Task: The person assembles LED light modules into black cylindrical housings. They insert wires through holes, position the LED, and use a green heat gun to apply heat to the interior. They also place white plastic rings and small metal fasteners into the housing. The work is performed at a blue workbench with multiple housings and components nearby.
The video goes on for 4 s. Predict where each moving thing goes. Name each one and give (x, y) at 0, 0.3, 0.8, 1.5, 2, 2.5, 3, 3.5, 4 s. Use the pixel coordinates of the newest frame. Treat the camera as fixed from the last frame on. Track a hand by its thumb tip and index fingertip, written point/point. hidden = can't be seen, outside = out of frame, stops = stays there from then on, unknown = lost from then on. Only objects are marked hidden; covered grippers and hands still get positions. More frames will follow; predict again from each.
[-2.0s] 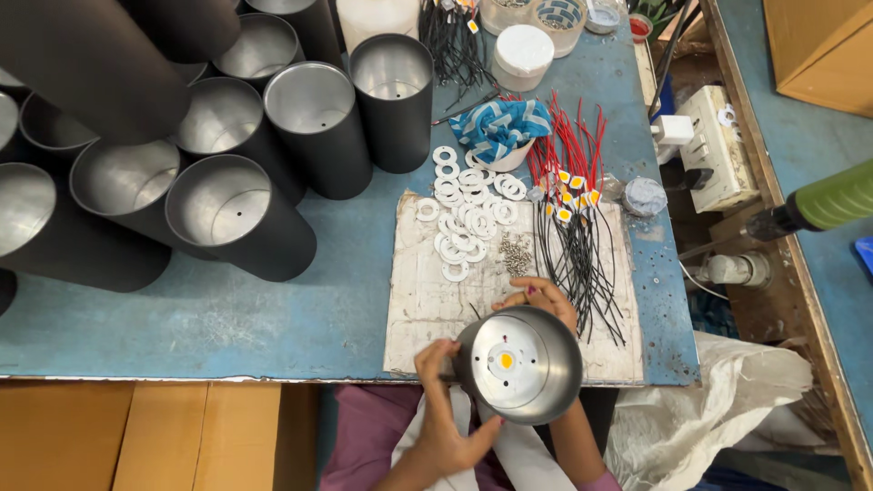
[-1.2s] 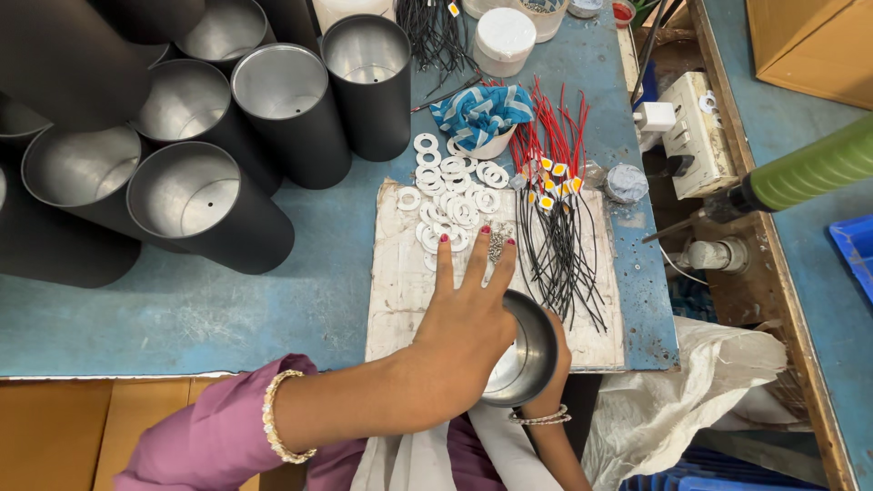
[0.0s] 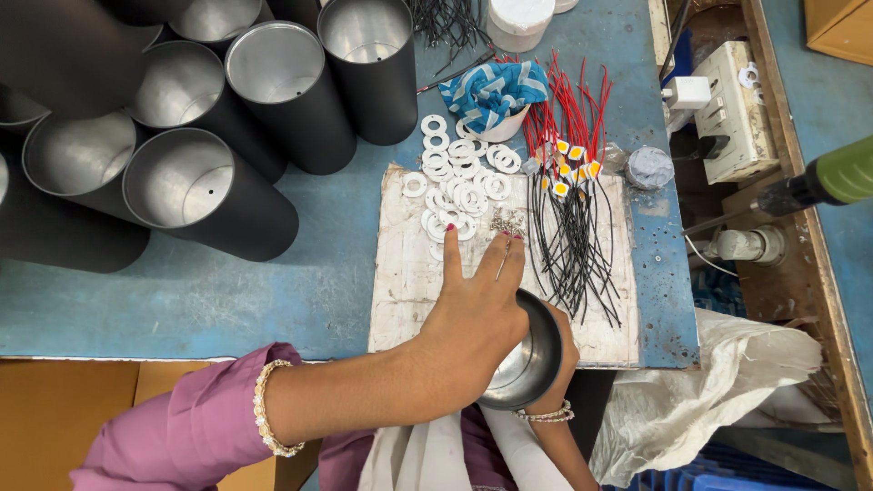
black cylindrical housing with fitted LED: (518, 349) (516, 347) (498, 334) (497, 325) (498, 322) (499, 322) (502, 319) (507, 318) (512, 318)
green electric screwdriver: (840, 173) (840, 173) (840, 173) (840, 173) (840, 173) (840, 173) (840, 173) outside outside
small metal screw: hidden hidden hidden hidden (590, 259) (650, 227) (629, 220) (643, 239) (632, 262)
left hand: (472, 352)/(489, 311) (470, 350)/(489, 311) (466, 340)/(479, 308) (472, 333)/(480, 312) (473, 328)/(479, 312) (474, 324)/(481, 308) (477, 325)/(482, 309) (477, 318)/(488, 304) (477, 318)/(490, 304)
right hand: (507, 327)/(528, 300) (514, 324)/(526, 300) (523, 268)/(524, 255) (516, 251)/(521, 245) (568, 254)/(572, 242) (655, 230)/(656, 223) (635, 220)/(637, 224) (648, 240)/(659, 235) outside/(841, 124)

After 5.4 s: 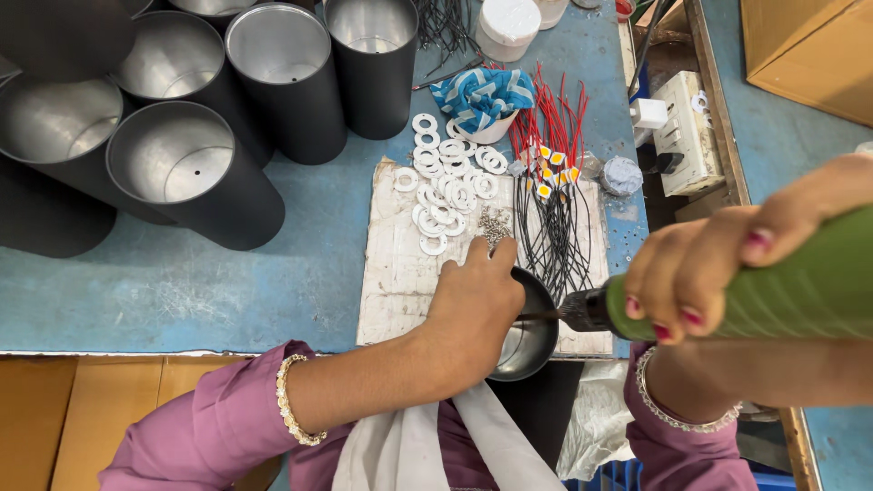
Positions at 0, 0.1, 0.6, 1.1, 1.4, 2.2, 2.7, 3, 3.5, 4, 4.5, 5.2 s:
black cylindrical housing with fitted LED: (513, 325) (513, 325) (513, 324) (513, 324) (515, 321) (505, 325) (498, 311) (498, 314) (500, 318) (496, 320) (499, 311) (502, 315)
green electric screwdriver: (764, 289) (751, 283) (727, 260) (725, 266) (735, 253) (684, 262) (758, 266) (741, 258) (723, 248) (682, 304) (781, 258) (741, 260)
left hand: (477, 336)/(486, 310) (476, 338)/(484, 310) (476, 331)/(488, 316) (483, 329)/(492, 313) (481, 328)/(492, 311) (475, 298)/(510, 259) (477, 288)/(501, 258) (474, 290)/(496, 264) (477, 291)/(495, 268) (478, 292)/(493, 261) (478, 283)/(488, 256) (483, 285)/(491, 257)
right hand: outside/(749, 236) outside/(717, 243) (872, 332)/(669, 242) outside/(633, 262) outside/(638, 262) (611, 279)/(616, 265) (670, 247)/(669, 242) (623, 255)/(630, 240) (600, 250)/(610, 241) (543, 277)/(574, 269) (683, 230)/(683, 238) (674, 241)/(677, 240)

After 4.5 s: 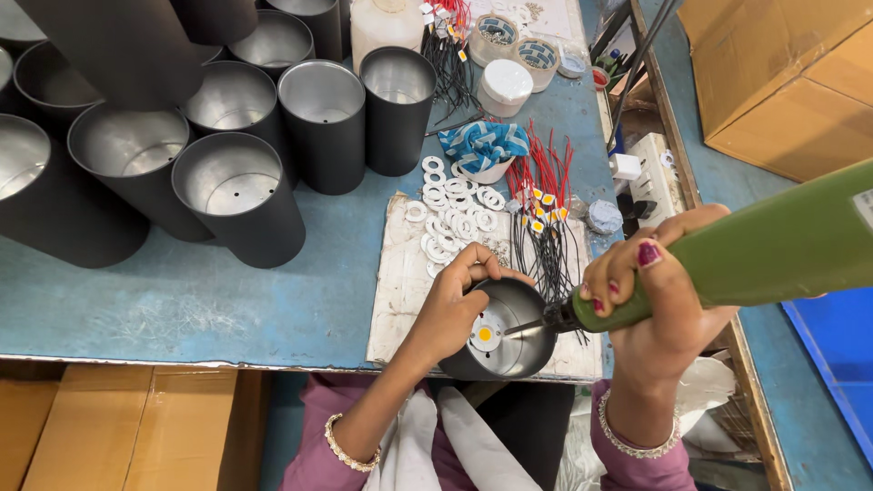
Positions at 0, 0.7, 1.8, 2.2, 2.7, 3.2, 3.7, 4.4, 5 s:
black cylindrical housing with fitted LED: (501, 330) (503, 333) (500, 326) (499, 362) (514, 406) outside outside hidden hidden
green electric screwdriver: (730, 259) (714, 267) (741, 209) (800, 312) (781, 201) stops
black cylindrical housing: (239, 198) (239, 198) (239, 198) (239, 198) (239, 198) (239, 198) (239, 198) (239, 198) (257, 188)
left hand: (481, 304)/(491, 279) (485, 306)/(494, 280) (486, 297)/(497, 270) (463, 340)/(476, 317) (483, 381)/(478, 347) (565, 350)/(560, 322) (496, 299)/(493, 278) (430, 290)/(422, 267) (310, 201)/(175, 181)
right hand: (658, 248)/(659, 256) (652, 256)/(655, 258) (679, 233)/(665, 238) outside/(817, 291) (482, 451)/(593, 387) outside outside (545, 409)/(559, 384) (482, 319)/(485, 295)

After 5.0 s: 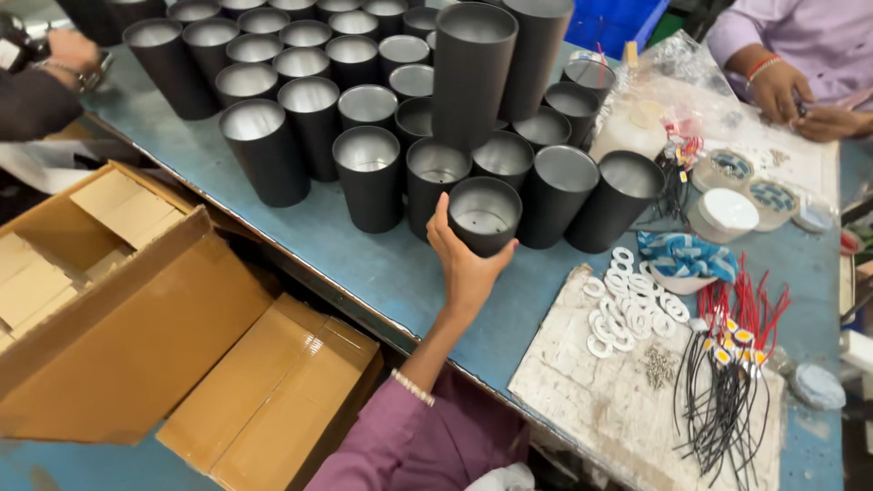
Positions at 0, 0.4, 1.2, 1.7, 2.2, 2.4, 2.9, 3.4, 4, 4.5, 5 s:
black cylindrical housing: (484, 218) (581, 357) (636, 417) (650, 406) (650, 406) (650, 406) (650, 406) (650, 406) (642, 407) (636, 457) (637, 464)
LED chip with red and black wires: hidden hidden (743, 359) (733, 454) (690, 440) (840, 429) (754, 410) (757, 419) (738, 406) (681, 425) (661, 435)
left hand: (513, 243)/(438, 195) (603, 416)/(537, 305) (641, 478)/(594, 367) (636, 406)/(696, 393) (578, 311)/(592, 303) (643, 319)/(657, 314) (660, 386)/(660, 380) (662, 380)/(664, 372) (647, 396)/(649, 388) (619, 428)/(614, 427) (619, 435)/(620, 427)
right hand: (609, 431)/(621, 410) (665, 426)/(670, 408) (743, 352)/(745, 357) (746, 477)/(729, 444) outside outside outside/(699, 483) outside outside/(706, 489) outside/(669, 485) outside/(647, 489)

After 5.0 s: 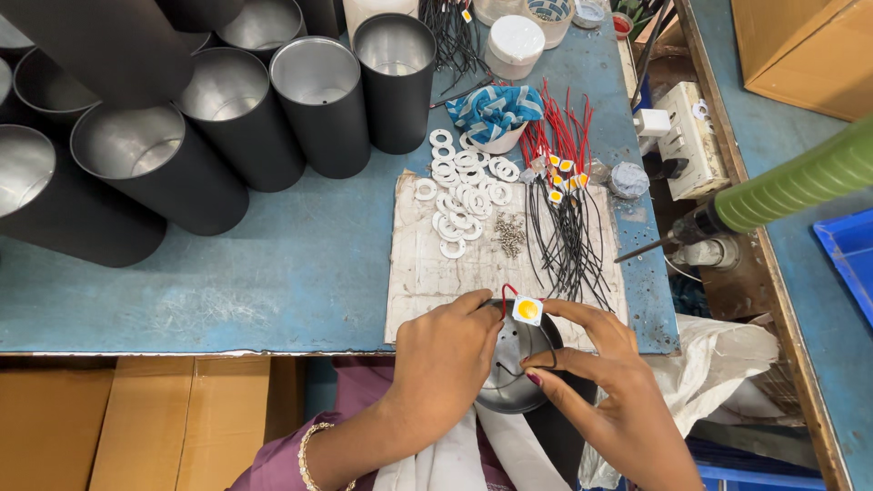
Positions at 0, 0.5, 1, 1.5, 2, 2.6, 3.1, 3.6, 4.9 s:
black cylindrical housing: (513, 357) (513, 356) (516, 361) (505, 355) (506, 351) (502, 326) (514, 303) (511, 304) (519, 311)
LED chip with red and black wires: (527, 310) (521, 304) (522, 347) (559, 356) (534, 359) (506, 306) (514, 286) (509, 282) (526, 281)
left hand: (496, 328)/(495, 319) (498, 328)/(496, 317) (499, 335)/(498, 325) (488, 328)/(502, 306) (462, 334)/(460, 333) (469, 311)/(466, 306) (481, 317)/(474, 320) (492, 303)/(472, 301) (525, 294)/(520, 277)
right hand: (539, 385)/(530, 366) (533, 375)/(532, 356) (524, 376)/(534, 371) (516, 356)/(527, 348) (532, 367)/(521, 336) (533, 324)/(530, 313) (537, 286)/(531, 275) (535, 297)/(534, 287) (557, 296)/(552, 280)

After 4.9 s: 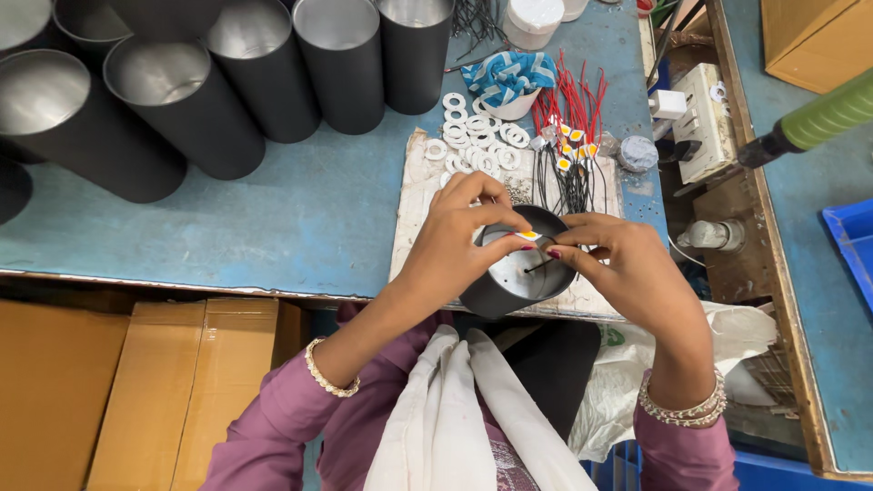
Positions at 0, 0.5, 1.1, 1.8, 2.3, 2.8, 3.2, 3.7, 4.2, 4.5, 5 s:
left hand: (525, 247)/(522, 230) (515, 237)/(514, 222) (510, 248)/(513, 245) stops
right hand: (557, 254)/(553, 240) (556, 250)/(550, 239) (578, 265)/(571, 240) (658, 169)/(660, 165) (666, 172)/(668, 167) (641, 205)/(643, 195) (640, 217)/(644, 207) (669, 197)/(667, 199) (661, 193)/(657, 191) stops

